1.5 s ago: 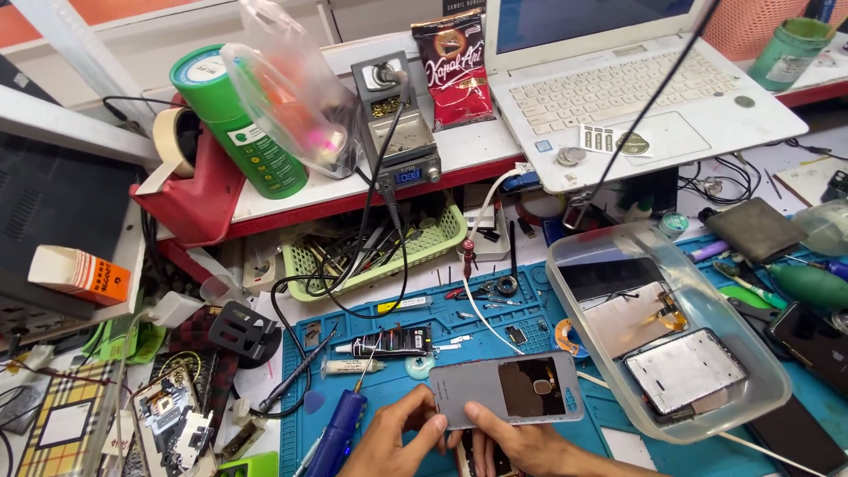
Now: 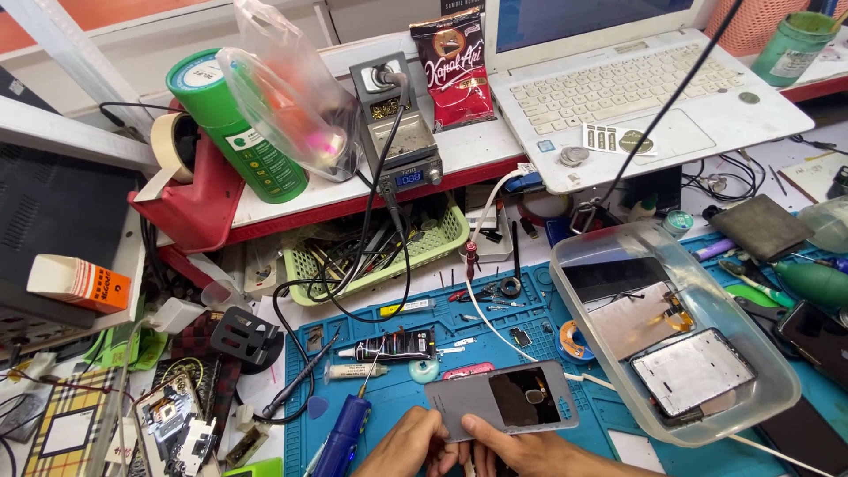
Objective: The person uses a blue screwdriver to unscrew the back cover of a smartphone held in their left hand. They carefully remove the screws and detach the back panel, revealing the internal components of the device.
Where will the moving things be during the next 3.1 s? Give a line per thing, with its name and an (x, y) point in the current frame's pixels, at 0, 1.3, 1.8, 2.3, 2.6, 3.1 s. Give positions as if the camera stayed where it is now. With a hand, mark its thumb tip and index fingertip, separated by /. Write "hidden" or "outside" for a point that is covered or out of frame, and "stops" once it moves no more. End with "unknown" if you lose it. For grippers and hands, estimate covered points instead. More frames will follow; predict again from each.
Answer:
left hand: (447, 430)/(441, 462) (454, 422)/(458, 444) (447, 392)/(450, 433) (434, 385)/(440, 423) (450, 407)/(449, 399) (453, 411)/(450, 396)
right hand: (466, 417)/(470, 465) (470, 407)/(470, 452) (468, 409)/(453, 432) (471, 410)/(456, 428) (473, 401)/(458, 412) (473, 403)/(459, 401)

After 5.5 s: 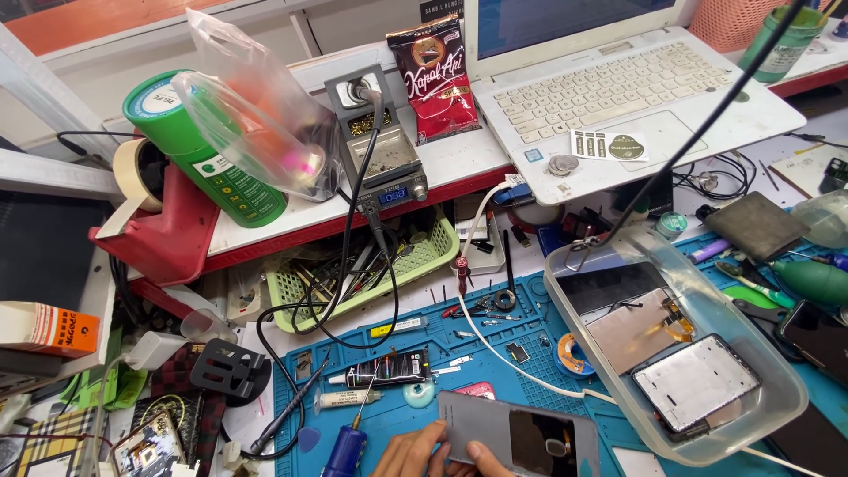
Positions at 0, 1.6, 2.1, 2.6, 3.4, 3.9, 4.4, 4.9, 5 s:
grey phone back cover: (517, 436) (509, 449) (508, 448) (514, 427) (482, 425) (479, 422) (464, 407) (417, 459) (415, 460)
left hand: (446, 442)/(444, 419) (459, 456)/(447, 432) (433, 448)/(439, 432) (400, 435)/(408, 420) (423, 434)/(432, 414) (419, 433)/(431, 414) (422, 430)/(407, 381) (397, 424)/(399, 387) (398, 425)/(397, 391)

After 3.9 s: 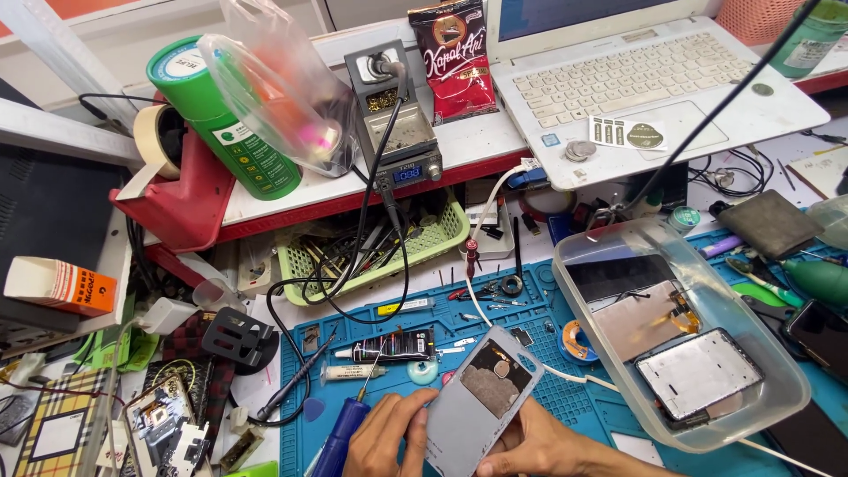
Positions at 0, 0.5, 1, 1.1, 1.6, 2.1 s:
grey phone back cover: (482, 401) (468, 387) (419, 435) (417, 435) (427, 445) (427, 445)
left hand: (423, 409)/(436, 391) (425, 406)/(413, 359) (400, 400)/(404, 365) (402, 401)/(402, 369) (417, 419)/(404, 391) (341, 393)/(343, 346)
right hand: (482, 455)/(458, 399) (473, 419)/(470, 429) (478, 447)/(478, 451) (482, 439)/(477, 419) outside/(454, 465) outside/(452, 446)

